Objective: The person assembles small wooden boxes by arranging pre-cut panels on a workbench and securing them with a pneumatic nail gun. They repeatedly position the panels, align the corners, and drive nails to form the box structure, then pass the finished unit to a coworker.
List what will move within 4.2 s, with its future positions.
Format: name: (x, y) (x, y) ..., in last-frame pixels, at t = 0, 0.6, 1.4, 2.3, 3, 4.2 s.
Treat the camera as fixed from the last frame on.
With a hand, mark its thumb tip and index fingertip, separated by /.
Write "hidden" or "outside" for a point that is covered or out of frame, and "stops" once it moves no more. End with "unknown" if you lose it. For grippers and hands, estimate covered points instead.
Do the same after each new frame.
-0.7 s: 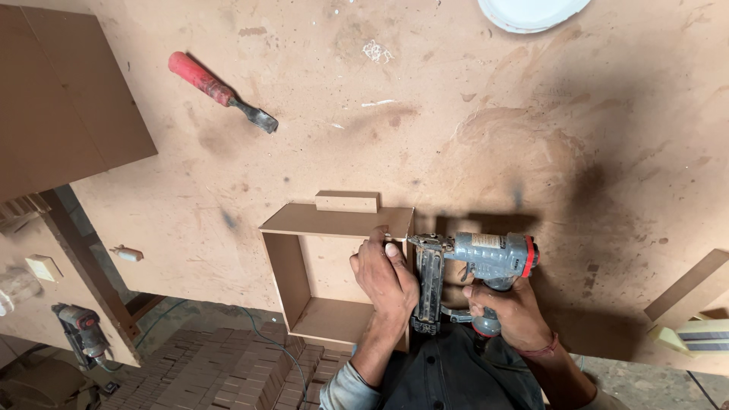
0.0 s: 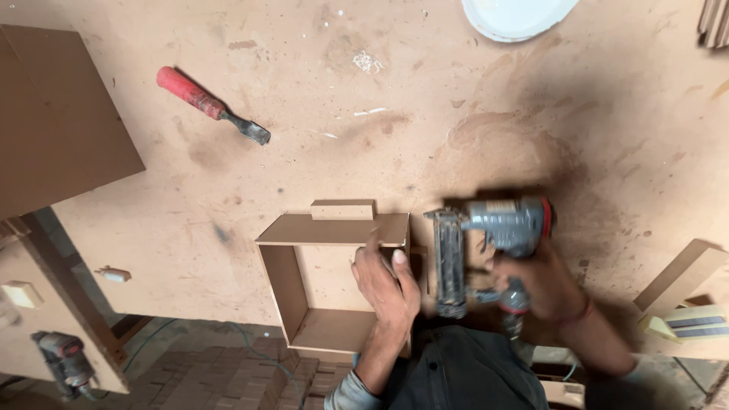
gray and red pneumatic nail gun: (492, 241) (419, 165) (418, 169) (417, 177) (419, 183) (388, 166)
small open wooden box: (334, 281) (323, 276) (330, 276) (326, 277) (327, 278) (292, 270)
left hand: (399, 253)/(375, 236) (405, 268)/(356, 239) (409, 274)/(361, 240) (408, 265)/(357, 240) (408, 265)/(355, 240) (277, 246)/(257, 209)
right hand: (492, 267)/(491, 255) (427, 172)/(436, 169) (431, 176)/(431, 172) (434, 187)/(438, 183) (436, 192)/(438, 189) (395, 191)/(402, 172)

